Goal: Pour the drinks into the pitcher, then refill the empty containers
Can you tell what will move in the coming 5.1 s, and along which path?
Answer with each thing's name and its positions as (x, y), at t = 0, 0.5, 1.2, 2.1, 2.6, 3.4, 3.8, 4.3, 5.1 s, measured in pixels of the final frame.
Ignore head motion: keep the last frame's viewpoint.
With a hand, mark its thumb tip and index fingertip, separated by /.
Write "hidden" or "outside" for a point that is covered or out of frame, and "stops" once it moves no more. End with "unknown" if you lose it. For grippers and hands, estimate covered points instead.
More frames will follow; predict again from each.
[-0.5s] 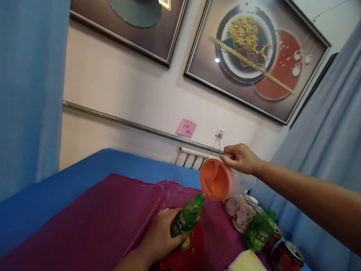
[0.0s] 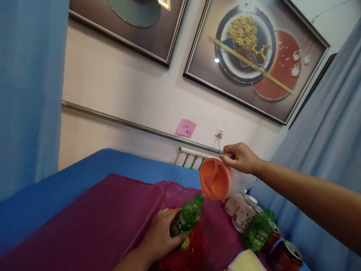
clear plastic pitcher: (228, 179) (227, 179) (227, 180) (226, 180) (225, 181) (220, 183) (222, 181) (222, 182) (215, 187)
left hand: (183, 236)/(186, 214) (182, 237)/(185, 213) (182, 238)/(185, 213) (182, 238)/(185, 214) (182, 237)/(186, 213) (184, 236)/(187, 213) (182, 238)/(186, 213) (184, 236)/(187, 213) (181, 228)/(179, 205)
right hand: (220, 157)/(233, 161) (220, 158)/(232, 161) (220, 158)/(233, 162) (219, 158)/(231, 162) (219, 159)/(231, 162) (217, 164)/(227, 166) stops

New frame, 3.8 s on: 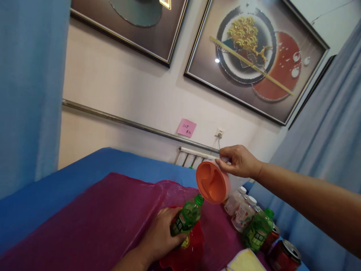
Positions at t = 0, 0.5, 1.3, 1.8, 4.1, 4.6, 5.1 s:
clear plastic pitcher: (222, 181) (222, 181) (214, 187) (211, 189) stops
green plastic bottle: (187, 216) (187, 216) (189, 214) (190, 211) (302, 243) (289, 241) (290, 244)
orange pitcher lid: (212, 182) (212, 182) (216, 176) (218, 173) stops
left hand: (182, 236)/(186, 212) (184, 235)/(187, 212) (181, 227)/(179, 204) (182, 221)/(177, 201) unknown

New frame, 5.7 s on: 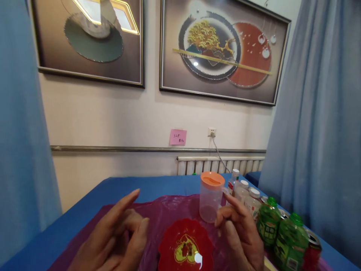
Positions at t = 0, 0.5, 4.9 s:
left hand: (141, 221)/(132, 194) (151, 187)/(130, 166) unknown
right hand: (229, 221)/(230, 195) (209, 186)/(220, 165) unknown

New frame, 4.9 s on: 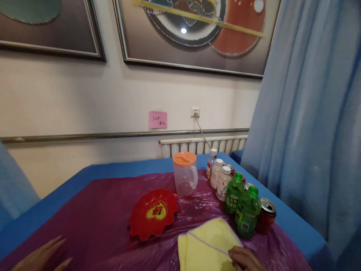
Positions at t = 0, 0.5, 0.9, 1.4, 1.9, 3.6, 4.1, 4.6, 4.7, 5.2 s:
clear plastic pitcher: (184, 175) (184, 175) (188, 170) (189, 173) (191, 178) hidden (193, 195) (191, 193) stops
orange pitcher lid: (184, 158) (184, 158) (189, 154) (190, 158) (193, 159) hidden (195, 177) (192, 174) stops

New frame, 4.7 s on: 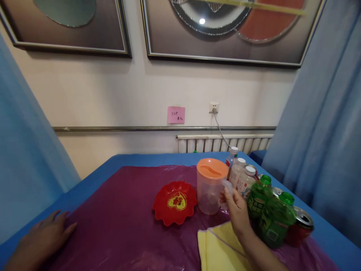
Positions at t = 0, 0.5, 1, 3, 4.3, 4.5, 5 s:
clear plastic pitcher: (211, 187) (212, 190) (212, 183) (204, 187) stops
red scalloped plastic plate: (175, 202) (175, 202) (164, 195) (166, 204) (172, 204) stops
orange pitcher lid: (213, 169) (213, 171) (214, 164) (203, 169) (208, 169) (208, 170) (205, 169)
left hand: (84, 217)/(77, 216) (156, 198)/(150, 191) (144, 195)/(145, 191) (147, 202)/(148, 199) (214, 184)/(212, 163) (210, 191)/(214, 162) (208, 173)/(204, 171)
right hand: (225, 190)/(222, 196) (227, 187)/(226, 200) (229, 180)/(229, 194) (218, 182)/(219, 193) (223, 179)/(220, 187) stops

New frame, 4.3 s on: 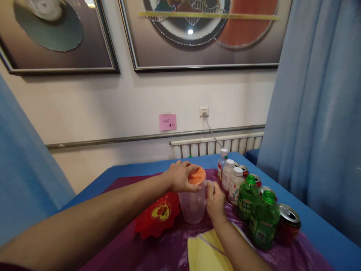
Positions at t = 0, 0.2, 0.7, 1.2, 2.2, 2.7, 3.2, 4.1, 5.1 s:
left hand: (200, 190)/(199, 169) (196, 198)/(201, 168) (194, 180)/(191, 178) (195, 171)/(188, 170) (184, 181)/(189, 181) (193, 182)/(188, 186) (202, 174)/(199, 171) (188, 177)/(181, 178) unknown

